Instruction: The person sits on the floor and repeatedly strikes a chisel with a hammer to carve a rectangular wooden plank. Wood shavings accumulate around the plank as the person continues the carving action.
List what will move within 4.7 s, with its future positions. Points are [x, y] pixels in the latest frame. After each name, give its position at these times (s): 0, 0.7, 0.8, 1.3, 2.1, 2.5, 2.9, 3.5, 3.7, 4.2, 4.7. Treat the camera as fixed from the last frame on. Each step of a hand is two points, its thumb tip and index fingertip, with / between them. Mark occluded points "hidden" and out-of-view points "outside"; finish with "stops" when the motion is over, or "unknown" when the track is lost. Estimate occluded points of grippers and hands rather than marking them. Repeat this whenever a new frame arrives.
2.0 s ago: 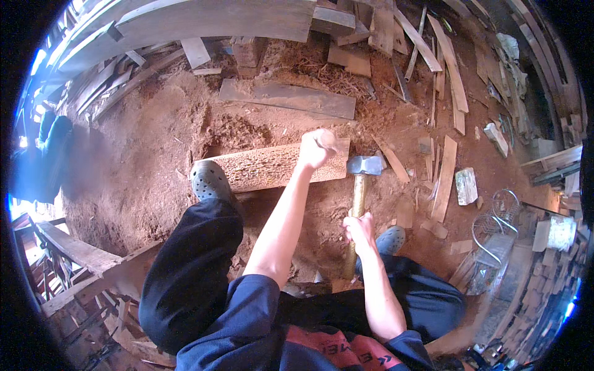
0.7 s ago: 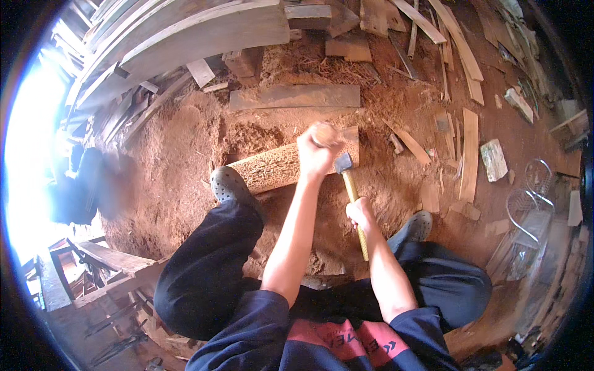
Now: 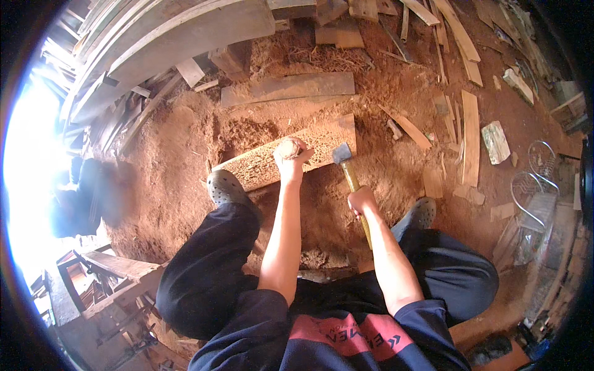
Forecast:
hammer with yellowish wooden handle: [352, 179] [353, 179] [356, 180] [391, 198] [344, 184] [344, 177] [368, 174] [357, 184] stops
chisel with round wooden handle: [291, 149] [308, 155] [312, 153] [325, 153] [317, 159] [317, 160] [321, 158] [330, 168] [325, 175] [260, 154] [284, 158]
left hand: [311, 149]/[302, 146] [321, 160]/[318, 156] [322, 161]/[319, 155] [333, 160]/[333, 151] [334, 165]/[332, 158] [332, 160]/[326, 157] [329, 168]/[326, 160] [338, 175]/[334, 166] [333, 180]/[329, 171] [274, 154]/[267, 144] [293, 152]/[292, 153]
right hand: [352, 197]/[352, 204] [349, 200]/[350, 201] [350, 204]/[353, 203] [364, 212]/[369, 208] [359, 213]/[364, 206] [353, 204]/[356, 197] [363, 197]/[364, 199] [355, 203]/[356, 207] stops

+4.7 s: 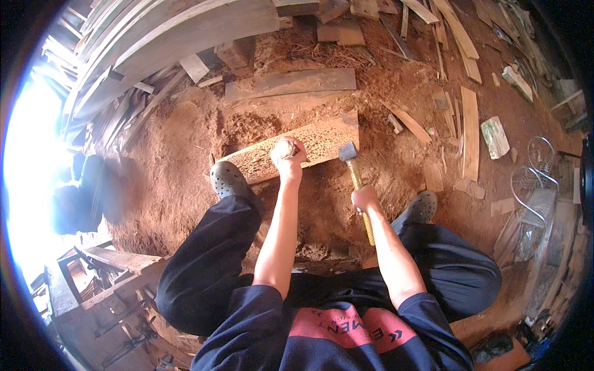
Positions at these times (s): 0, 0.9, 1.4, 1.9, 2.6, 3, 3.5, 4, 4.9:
hammer with yellowish wooden handle: [356, 178] [366, 176] [345, 168] [367, 176] [351, 171] [365, 176] [359, 174] [350, 178] [361, 174]
chisel with round wooden handle: [288, 149] [316, 150] [317, 150] [328, 148] [325, 148] [321, 143] [303, 142] [225, 133] [274, 139]
left hand: [297, 144]/[296, 144] [324, 156]/[321, 150] [324, 148]/[321, 144] [334, 153]/[329, 149] [331, 156]/[326, 150] [329, 149]/[326, 143] [310, 141]/[309, 142] [239, 129]/[229, 122] [287, 140]/[282, 137]
right hand: [356, 196]/[356, 201] [365, 203]/[370, 197] [355, 192]/[364, 189] [369, 194]/[375, 189] [368, 196]/[373, 188] [367, 194]/[369, 194] [353, 185]/[357, 188] [344, 188]/[349, 195] [356, 197]/[359, 197]

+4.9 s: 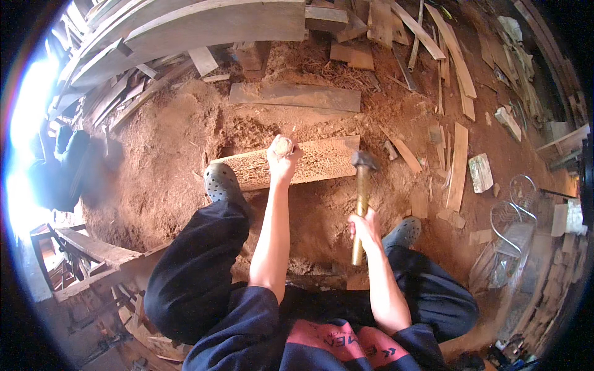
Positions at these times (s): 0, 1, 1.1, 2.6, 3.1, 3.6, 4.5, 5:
hammer with yellowish wooden handle: [362, 195] [333, 171] [333, 171] [333, 171] [333, 171] [334, 169] [351, 182] [344, 193]
chisel with round wooden handle: [283, 147] [298, 154] [301, 153] [279, 147] [328, 150] [314, 153] [290, 145] [285, 141]
left hand: [295, 150]/[291, 146] [310, 160]/[307, 152] [311, 161]/[307, 153] [290, 148]/[284, 143] [332, 156]/[328, 148] [320, 162]/[317, 152] [303, 152]/[299, 148] [302, 150]/[295, 139]
right hand: [350, 216]/[354, 216] [392, 178]/[394, 167] [412, 170]/[414, 158] [485, 270]/[480, 261] [352, 203]/[354, 189] [323, 184]/[342, 184] [344, 212]/[352, 212] [337, 216]/[345, 226]

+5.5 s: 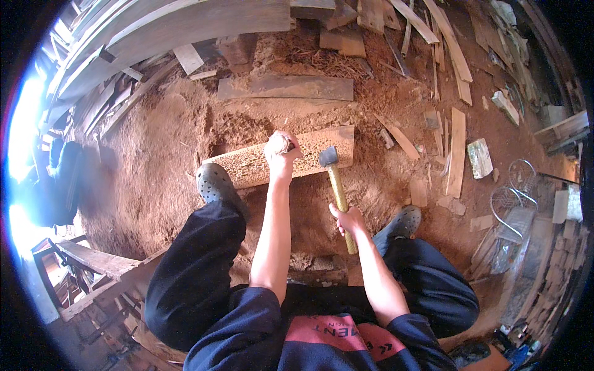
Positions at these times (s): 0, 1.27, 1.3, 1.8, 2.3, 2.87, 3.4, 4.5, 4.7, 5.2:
hammer with yellowish wooden handle: [337, 187] [337, 189] [337, 188] [355, 178] [342, 179] [319, 190] [346, 207] [350, 196] [348, 201] [349, 213]
chisel with round wooden handle: [282, 145] [304, 147] [304, 146] [309, 145] [311, 143] [322, 143] [315, 147] [283, 135] [288, 136] [379, 182]
left hand: [300, 152]/[295, 145] [316, 153]/[314, 148] [317, 153]/[315, 148] [320, 152]/[316, 146] [323, 149]/[317, 141] [327, 149]/[323, 145] [325, 150]/[322, 145] [288, 142]/[287, 131] [297, 143]/[293, 134] [376, 185]/[376, 175]
right hand: [330, 207]/[340, 221] [330, 209]/[340, 222] [330, 210]/[339, 221] [342, 218]/[348, 215] [341, 222]/[349, 220] [340, 224]/[346, 217] [340, 239]/[347, 234] [341, 228]/[346, 226] [337, 228]/[340, 229] [335, 226]/[340, 224]

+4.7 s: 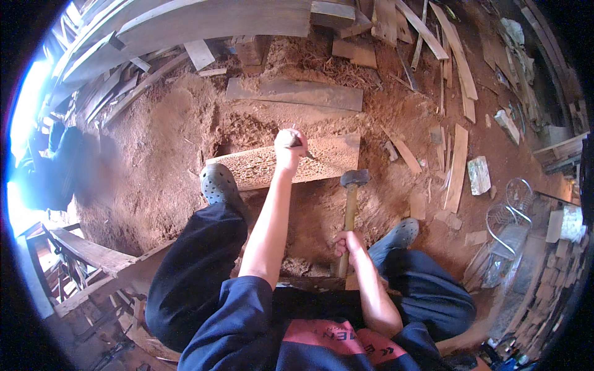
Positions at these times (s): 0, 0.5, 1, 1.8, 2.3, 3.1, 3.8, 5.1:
hammer with yellowish wooden handle: [350, 211] [349, 222] [348, 209] [364, 205] [347, 201] [397, 205] [338, 197] [348, 208]
chisel with round wooden handle: [296, 143] [383, 195] [298, 137] [326, 157] [330, 162] [305, 163] [293, 164] [318, 167]
left hand: [304, 151]/[301, 142] [380, 198]/[381, 188] [321, 141]/[309, 139] [342, 166]/[332, 159] [342, 168]/[333, 161] [310, 167]/[304, 159] [298, 159]/[294, 155] [320, 162]/[320, 162]
right hand: [337, 237]/[340, 238] [336, 235]/[340, 232] [334, 230]/[339, 229] [354, 228]/[360, 224] [337, 223]/[344, 221] [360, 236]/[373, 230] [341, 232]/[346, 233] [340, 231]/[342, 232]

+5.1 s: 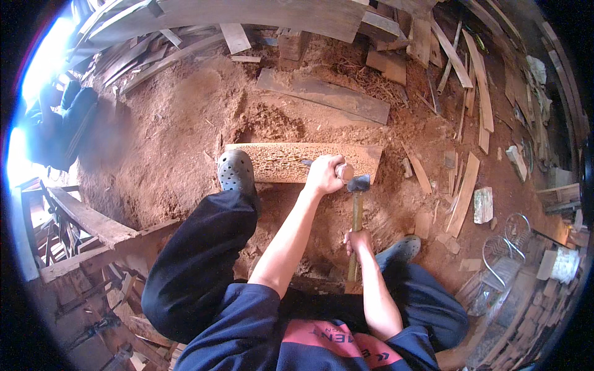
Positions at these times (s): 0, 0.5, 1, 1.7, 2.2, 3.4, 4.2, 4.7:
hammer with yellowish wooden handle: [357, 215] [351, 212] [353, 211] [391, 201] [374, 188] [353, 203] stops
chisel with round wooden handle: [338, 171] [247, 130] [292, 147] [320, 159] [316, 158] [315, 157] [306, 136] [321, 157]
left hand: [340, 167]/[340, 166] [270, 128]/[257, 124] [308, 156]/[301, 150] [325, 161]/[321, 157] [318, 159]/[316, 155] [318, 160]/[316, 155] [313, 144]/[312, 139] [325, 159]/[327, 156]
right hand: [346, 237]/[348, 238] [337, 230]/[342, 231] [343, 230]/[347, 231] [366, 233]/[376, 226] [350, 228]/[358, 223] [333, 232]/[339, 229] [349, 225]/[347, 231] [346, 225]/[345, 230]

